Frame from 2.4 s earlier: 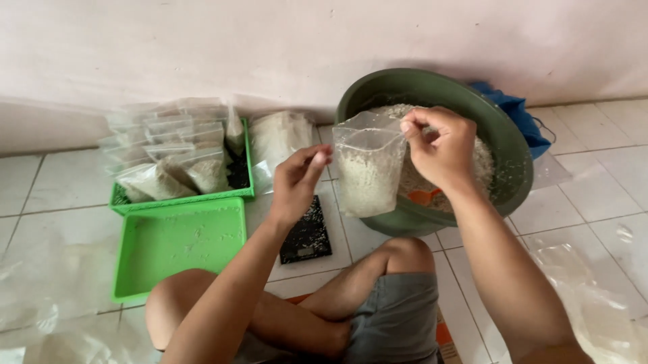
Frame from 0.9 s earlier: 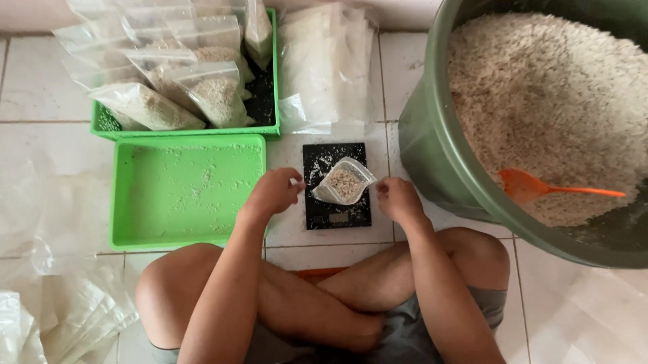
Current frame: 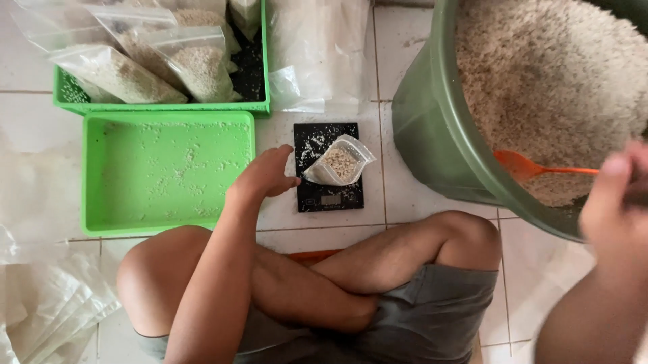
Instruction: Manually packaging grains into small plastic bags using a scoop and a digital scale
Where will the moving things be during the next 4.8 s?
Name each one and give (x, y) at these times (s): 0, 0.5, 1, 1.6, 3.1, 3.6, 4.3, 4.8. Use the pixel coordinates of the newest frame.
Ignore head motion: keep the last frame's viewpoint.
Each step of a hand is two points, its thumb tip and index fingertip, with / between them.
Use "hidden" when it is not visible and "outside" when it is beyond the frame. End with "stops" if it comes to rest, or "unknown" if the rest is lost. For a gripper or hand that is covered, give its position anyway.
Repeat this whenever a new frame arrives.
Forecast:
orange plastic scoop: (531, 168) (522, 168) (505, 129) (566, 117) (380, 152) (414, 135) (504, 121) (539, 100)
left hand: (298, 181)/(290, 151) (293, 183)/(281, 150) (296, 186)/(283, 150) (299, 179)/(290, 143) (320, 178)/(333, 155) (319, 181)/(329, 154) (246, 102)/(239, 92) (262, 109)/(248, 98)

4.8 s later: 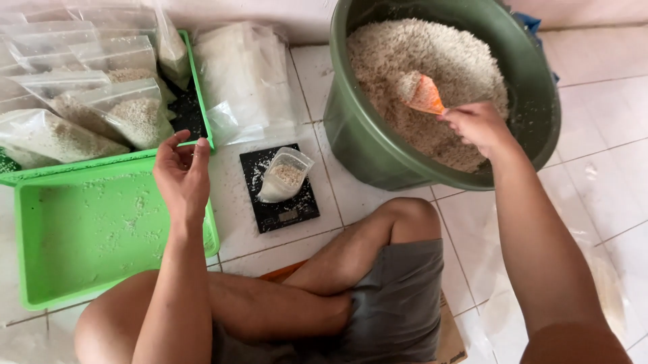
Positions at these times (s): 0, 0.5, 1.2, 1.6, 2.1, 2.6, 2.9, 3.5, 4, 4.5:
orange plastic scoop: (424, 96) (425, 93) (319, 150) (312, 158) (393, 89) (428, 86) (412, 89) (439, 79) (331, 143) (311, 155)
left hand: (203, 141)/(189, 134) (232, 157)/(217, 142) (266, 181)/(264, 159) (269, 179)/(265, 160) (267, 180)/(263, 160) (230, 150)/(226, 137) (215, 138)/(220, 133) (246, 166)/(239, 151) (264, 181)/(261, 167) (268, 176)/(266, 168)
right hand: (444, 110)/(444, 115) (453, 118)/(448, 123) (347, 170)/(344, 169) (344, 174)/(342, 167) (416, 128)/(410, 131) (447, 101)/(455, 112) (428, 102)/(440, 116) (462, 105)/(456, 107) (363, 167)/(360, 165) (343, 172)/(341, 166)

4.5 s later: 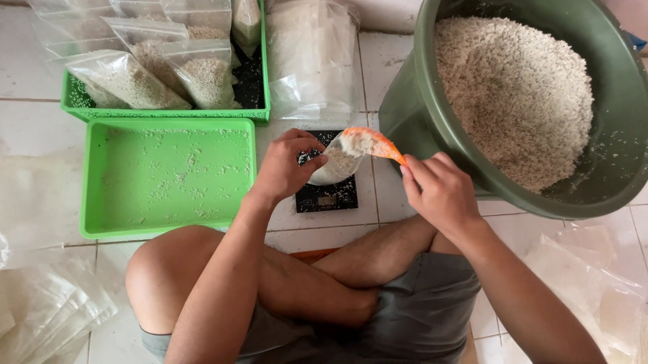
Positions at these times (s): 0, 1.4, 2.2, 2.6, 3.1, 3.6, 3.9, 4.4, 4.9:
clear zip bag of grains: (335, 163) (338, 158) (344, 155) (341, 156) (346, 151) (344, 155) stops
orange plastic scoop: (373, 144) (507, 127) (487, 140) stops
left hand: (324, 156)/(323, 148) (321, 164)/(320, 151) (319, 153)/(317, 153) (315, 149)/(314, 153) (346, 167)/(342, 124) (344, 159)/(341, 116) (323, 161)/(324, 143) (323, 152)/(321, 150) (333, 157)/(329, 148)
right hand: (405, 167)/(404, 160) (537, 141)/(549, 132) (374, 152)/(375, 153) (375, 145)/(377, 147) (354, 162)/(360, 132) (348, 158)/(352, 153) (352, 154)/(355, 150) stops

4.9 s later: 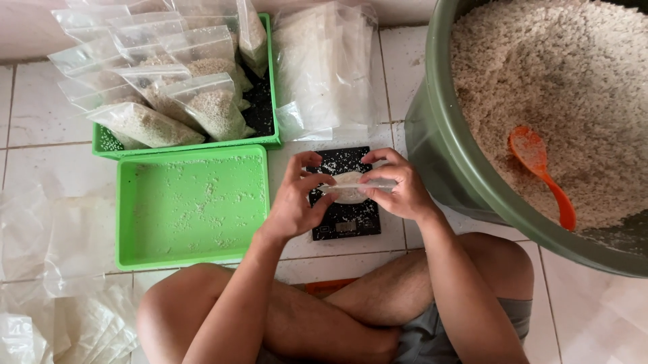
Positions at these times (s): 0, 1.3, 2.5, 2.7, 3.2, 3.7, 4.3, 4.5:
right hand: (364, 188)/(361, 181) (351, 190)/(357, 187) (378, 179)/(382, 177) (373, 183)/(378, 175) (355, 187)/(360, 184) (373, 183)/(377, 178) (376, 183)/(379, 180) (377, 179)/(381, 178)

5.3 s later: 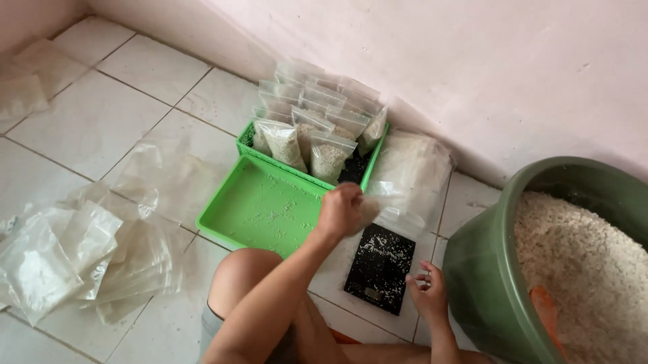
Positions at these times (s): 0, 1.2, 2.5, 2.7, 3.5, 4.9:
clear zip bag of grains: (364, 210) (363, 149) stops
empty clear zip bag: hidden hidden (402, 184) (403, 184) (399, 197) (389, 285)
left hand: (357, 202)/(356, 207) (357, 169)/(353, 169) (395, 242)/(398, 220) (406, 236)/(408, 218) (402, 232)/(411, 226) (396, 319)/(372, 262)
right hand: (409, 275)/(419, 261) (397, 271)/(404, 256) (399, 272)/(407, 255) (401, 274)/(409, 255) (400, 272)/(411, 253) (390, 315)/(413, 282)

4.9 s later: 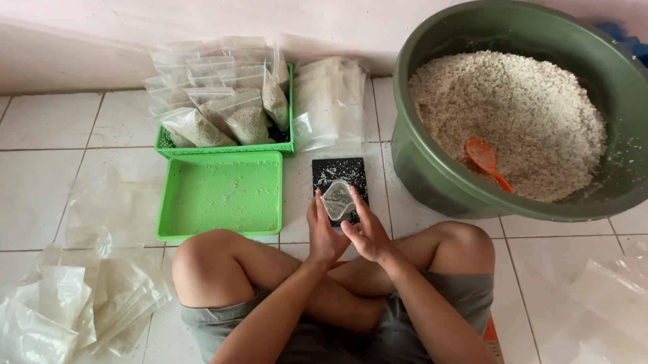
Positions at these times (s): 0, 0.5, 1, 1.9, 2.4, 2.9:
empty clear zip bag: (338, 201) (329, 202) (360, 195) stops
left hand: (360, 226)/(317, 190) (347, 211)/(319, 190) (345, 215)/(333, 191) (353, 219)/(339, 194) (355, 219)/(346, 196) (351, 216)/(347, 201)
right hand: (343, 223)/(352, 187) (340, 223)/(344, 190) (386, 186)/(385, 187) (395, 182)/(391, 188) stops

